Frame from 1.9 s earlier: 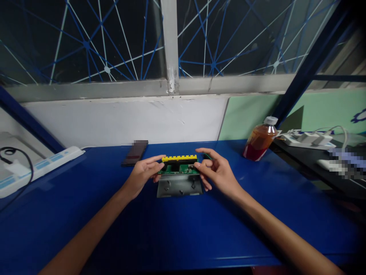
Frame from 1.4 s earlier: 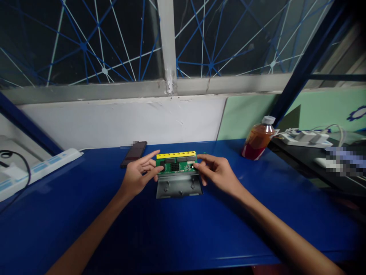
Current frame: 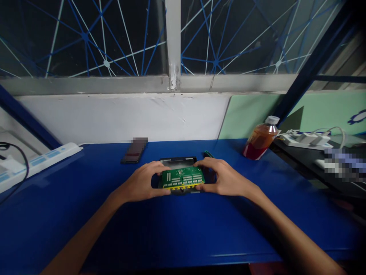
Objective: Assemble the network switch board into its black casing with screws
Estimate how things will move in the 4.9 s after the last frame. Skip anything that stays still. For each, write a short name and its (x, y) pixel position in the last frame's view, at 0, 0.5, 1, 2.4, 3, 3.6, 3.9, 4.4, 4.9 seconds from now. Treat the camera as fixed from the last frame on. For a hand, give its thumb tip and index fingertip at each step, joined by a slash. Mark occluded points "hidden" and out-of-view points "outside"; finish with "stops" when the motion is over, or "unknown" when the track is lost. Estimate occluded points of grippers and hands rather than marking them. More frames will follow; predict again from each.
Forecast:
green and black screwdriver: (208, 155) (208, 155) (208, 155) (220, 150) (218, 143) (215, 144) (205, 151) stops
left hand: (168, 191)/(173, 170) (170, 202)/(174, 177) (170, 201)/(175, 177) (178, 201)/(180, 177) (178, 201)/(180, 177) (178, 180)/(180, 171) (181, 186)/(183, 176) (181, 184)/(181, 181) (181, 181)/(181, 182)
right hand: (201, 186)/(194, 166) (200, 196)/(195, 175) (200, 195)/(195, 174) (214, 145)/(216, 145) (218, 139)/(219, 137) (218, 136)/(217, 138) (209, 145)/(209, 146) stops

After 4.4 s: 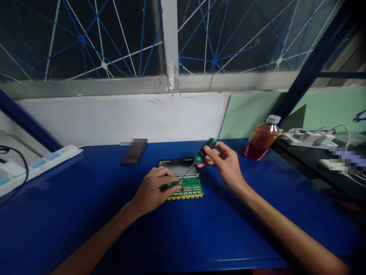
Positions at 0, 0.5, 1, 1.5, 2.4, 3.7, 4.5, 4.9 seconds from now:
green and black screwdriver: (202, 154) (202, 154) (204, 152) (202, 154) (201, 155) (185, 166) stops
left hand: (180, 186)/(180, 183) (180, 183)/(180, 184) (178, 181)/(179, 184) (177, 180)/(178, 185) (177, 181)/(177, 185) (182, 185)/(186, 185) (184, 187)/(186, 185) (184, 186)/(186, 190)
right hand: (206, 148)/(207, 149) (206, 149)/(208, 149) (210, 148)/(210, 148) (208, 150)/(210, 149) (206, 153)/(209, 149) (184, 168)/(186, 153) (182, 173)/(183, 158) (181, 176)/(179, 154)

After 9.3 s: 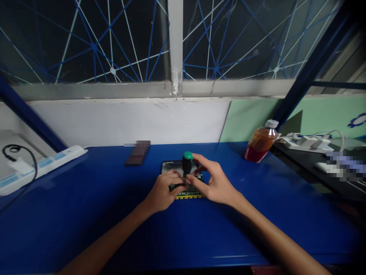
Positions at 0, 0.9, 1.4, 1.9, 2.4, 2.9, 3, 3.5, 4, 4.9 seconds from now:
green and black screwdriver: (186, 166) (188, 168) (188, 169) (187, 166) (187, 166) (187, 167) (187, 168) (220, 143) stops
left hand: (188, 187)/(191, 188) (188, 186)/(189, 189) (189, 187)/(188, 189) (187, 186)/(189, 191) (188, 186)/(191, 189) (187, 186)/(190, 190) (187, 186)/(191, 188) (190, 200)/(192, 183) (189, 199)/(192, 183) (189, 188)/(190, 183)
right hand: (190, 178)/(185, 156) (189, 180)/(185, 158) (186, 180)/(184, 160) (191, 179)/(187, 155) (190, 177)/(185, 155) (186, 178)/(186, 157) (186, 178)/(186, 157) (216, 147)/(222, 133) (219, 146)/(224, 137) (217, 145)/(221, 136)

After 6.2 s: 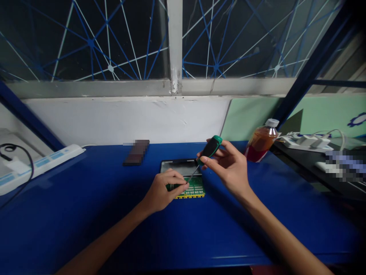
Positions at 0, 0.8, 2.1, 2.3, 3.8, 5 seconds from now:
left hand: (188, 185)/(188, 189) (191, 202)/(191, 185) unknown
right hand: (204, 158)/(208, 143) (203, 158)/(207, 143) (203, 160)/(202, 139) (203, 160)/(202, 140) (204, 161)/(201, 137) (199, 162)/(198, 143)

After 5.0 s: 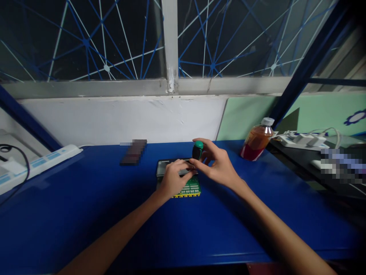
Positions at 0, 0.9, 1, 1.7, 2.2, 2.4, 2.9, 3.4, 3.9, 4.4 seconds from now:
right hand: (194, 161)/(193, 142) (195, 161)/(193, 143) (195, 161)/(193, 144) (194, 161)/(193, 145) (192, 162)/(193, 148) (194, 161)/(193, 147) (193, 161)/(194, 149) (194, 162)/(192, 147) (191, 162)/(193, 150) (194, 160)/(194, 146)

